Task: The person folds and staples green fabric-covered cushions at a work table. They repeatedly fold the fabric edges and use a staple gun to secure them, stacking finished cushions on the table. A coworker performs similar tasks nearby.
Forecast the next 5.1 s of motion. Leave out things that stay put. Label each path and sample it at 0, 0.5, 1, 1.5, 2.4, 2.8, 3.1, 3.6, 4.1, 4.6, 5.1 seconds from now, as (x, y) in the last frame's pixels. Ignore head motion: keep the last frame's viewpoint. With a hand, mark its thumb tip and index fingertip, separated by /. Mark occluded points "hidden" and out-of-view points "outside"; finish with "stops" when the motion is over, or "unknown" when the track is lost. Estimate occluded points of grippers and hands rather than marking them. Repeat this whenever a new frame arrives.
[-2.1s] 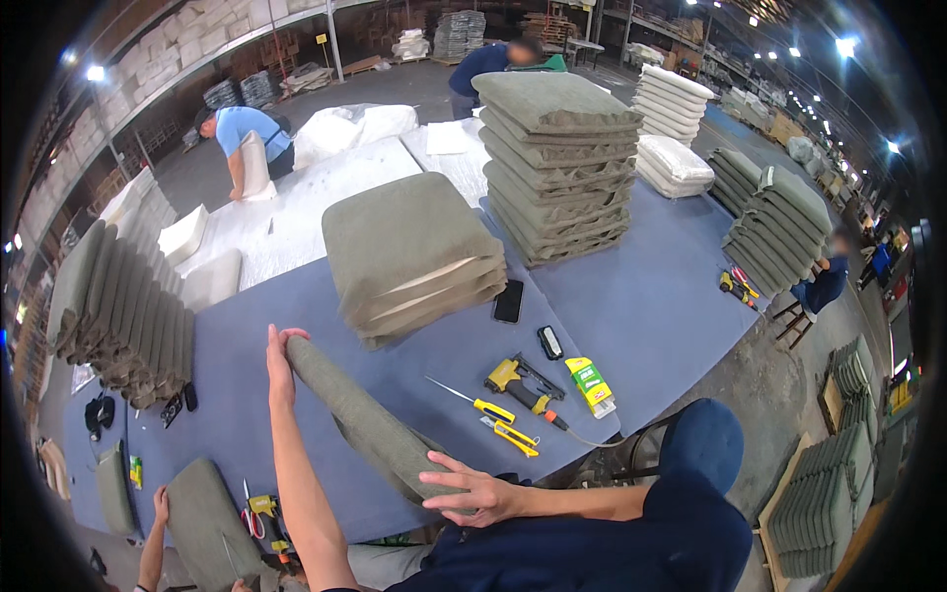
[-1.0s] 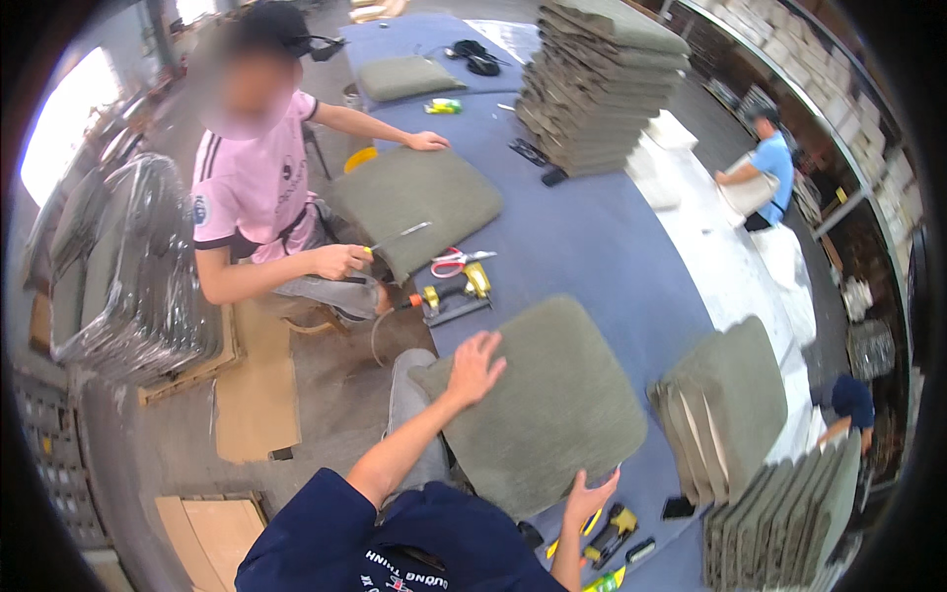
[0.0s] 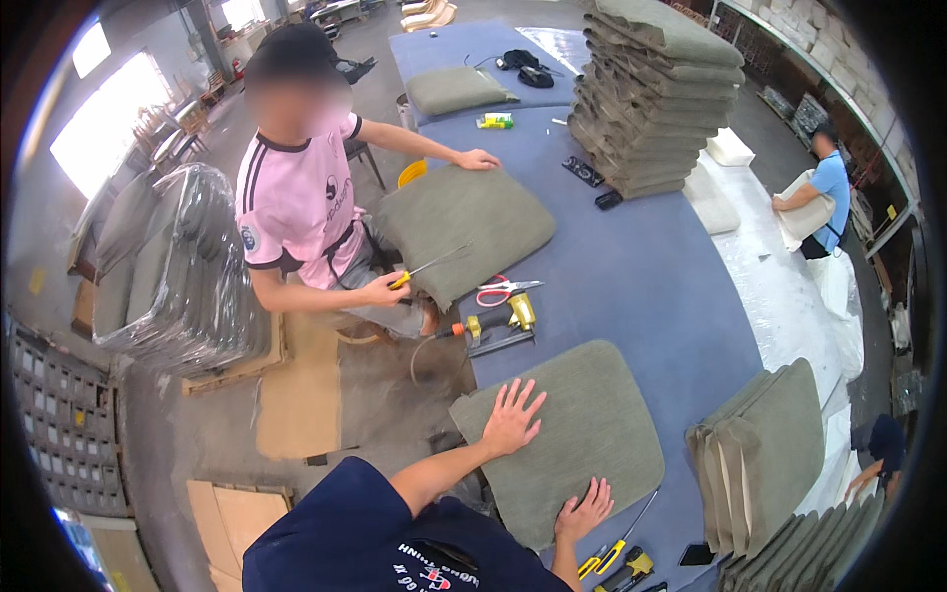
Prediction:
green fabric-covered cushion: (570, 441) (567, 455) (565, 450) (539, 471) (510, 521) (511, 520) (522, 511) (543, 492) (545, 483) (533, 492) (522, 500)
left hand: (539, 423)/(545, 392) (517, 430)/(497, 403) (500, 433)/(494, 411) (483, 420)/(488, 401) (508, 503)/(512, 497) (479, 512)/(488, 515) (461, 508)/(469, 515) (615, 447)/(627, 433) (638, 438)/(633, 425) (593, 472)/(612, 455) (565, 493)/(591, 478)
right hand: (573, 501)/(598, 483) (595, 535)/(587, 544) (582, 541)/(579, 548) (571, 548)/(587, 553) (474, 534)/(487, 533) (461, 524)/(468, 514) (497, 512)/(480, 494) (462, 496)/(475, 490) (461, 496)/(472, 494) (478, 505)/(471, 498) (482, 514)/(483, 501)

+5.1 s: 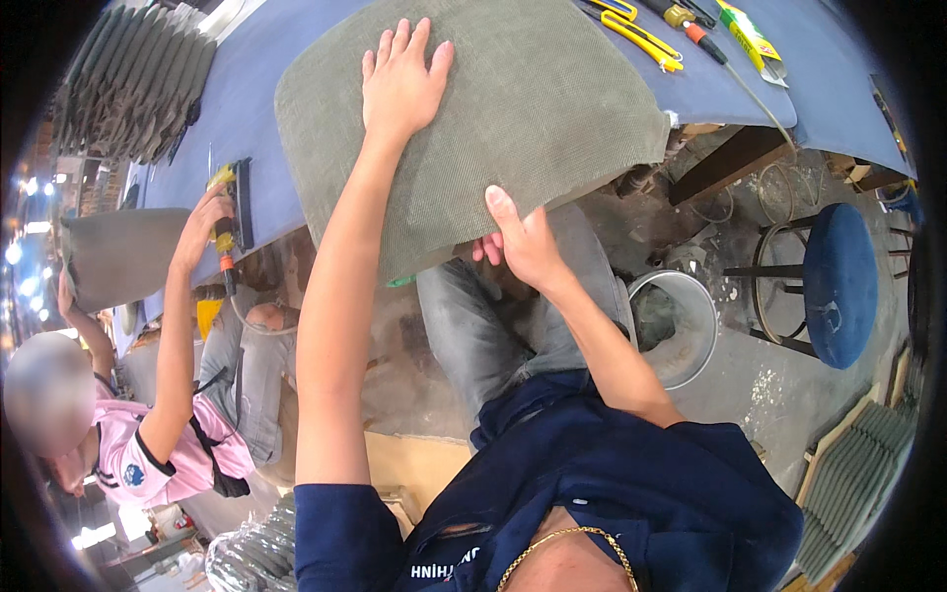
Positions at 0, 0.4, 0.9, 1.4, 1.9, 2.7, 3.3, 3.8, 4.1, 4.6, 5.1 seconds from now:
green fabric-covered cushion: (466, 118) (474, 111) (491, 85) (472, 72) (405, 98) (412, 109) (402, 92) (403, 92) (399, 101) (433, 80) (438, 79)
left hand: (449, 48)/(422, 19) (446, 50)/(422, 19) (470, 146)/(469, 93) (416, 182)/(436, 138) unknown
right hand: (494, 188)/(481, 198) (489, 194)/(484, 203) (471, 180)/(463, 192) (457, 156)/(445, 183) (480, 147)/(487, 196) (477, 171)/(468, 167) (477, 157)/(469, 163) (506, 154)/(505, 174) (478, 133)/(463, 162) (474, 154)/(481, 178) (484, 174)/(480, 180)

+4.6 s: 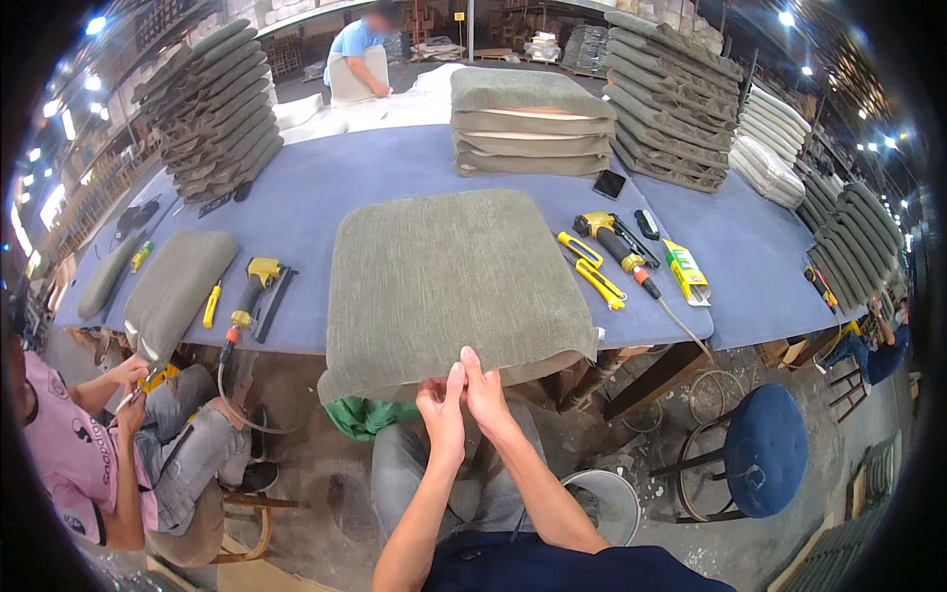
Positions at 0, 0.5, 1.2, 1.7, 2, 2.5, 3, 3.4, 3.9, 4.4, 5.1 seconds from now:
green fabric-covered cushion: (451, 289) (453, 294) (457, 297) (452, 299) (449, 315) (454, 305) (463, 292) (461, 288) (452, 288) (459, 300) (451, 301)
left hand: (454, 368)/(454, 378) (448, 373)/(452, 382) (451, 369)/(452, 378) (460, 288)/(456, 263) (465, 215)/(440, 201) (465, 213)/(448, 203) (470, 246)/(459, 234) (461, 251)/(460, 236) (449, 249)/(447, 234) (471, 264)/(467, 244) (470, 374)/(480, 290)
right hand: (463, 351)/(461, 370) (465, 367)/(458, 372) (465, 365)/(455, 377) (461, 370)/(452, 377) (459, 385)/(452, 394) (478, 371)/(479, 366) (480, 358)/(475, 356) (461, 346)/(446, 359) (454, 351)/(438, 391) (463, 377)/(451, 385) (475, 382)/(469, 376)

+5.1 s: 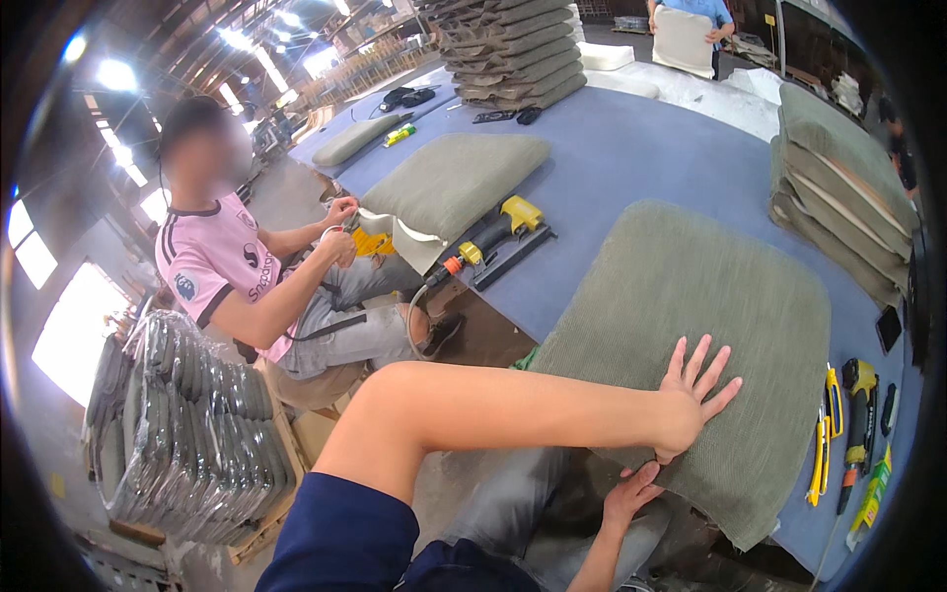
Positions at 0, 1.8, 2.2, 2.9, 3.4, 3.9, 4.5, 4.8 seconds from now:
yellow and black pneumatic staple gun: (860, 414) (886, 383) outside (634, 509) (646, 509) (866, 484) (840, 499) (840, 499)
left hand: (655, 462)/(731, 383) (687, 440)/(735, 408) (680, 455)/(734, 426) (659, 437)/(726, 413) (663, 436)/(722, 413) (517, 531)/(531, 517) (502, 362)/(514, 347) (599, 383)/(574, 331)
right hand: (654, 466)/(654, 451) (883, 412)/(894, 395) outside/(702, 591) (616, 499)/(634, 498) (620, 508)/(646, 509) (851, 497)/(873, 485) (758, 451)/(778, 419) (798, 447)/(808, 416)

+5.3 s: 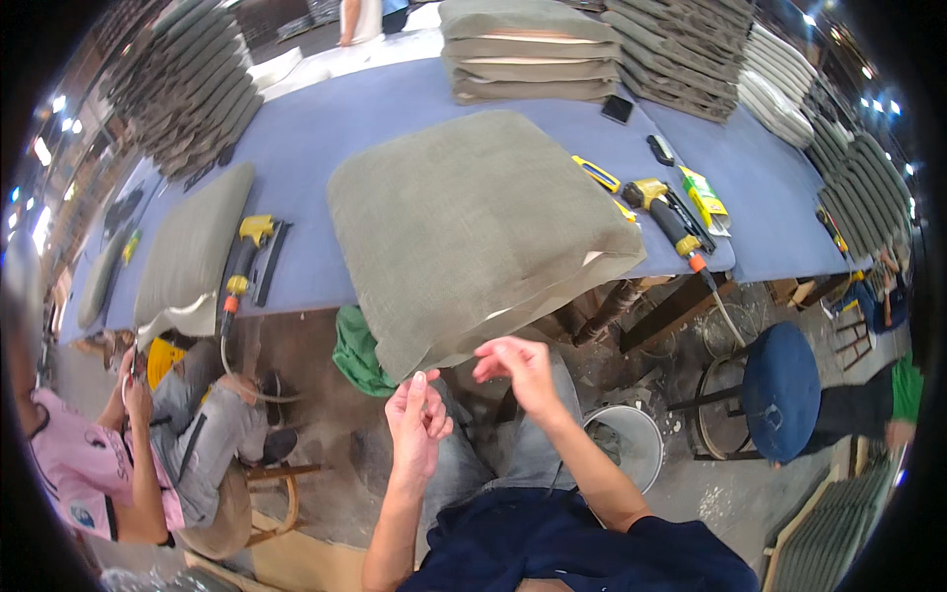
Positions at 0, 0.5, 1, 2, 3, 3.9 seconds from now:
green fabric-covered cushion: (473, 234) (452, 225) (455, 228) (471, 226) (476, 252) (468, 228)
left hand: (414, 374)/(426, 387) (385, 347)/(396, 348) (386, 359)/(396, 378) (347, 247)/(345, 242) (399, 140)/(387, 153) (435, 199)/(421, 180)
right hand: (497, 344)/(479, 351) (455, 309)/(442, 326) (448, 314)/(430, 346) (484, 301)/(472, 295) (486, 347)/(497, 326) (463, 312)/(444, 343)

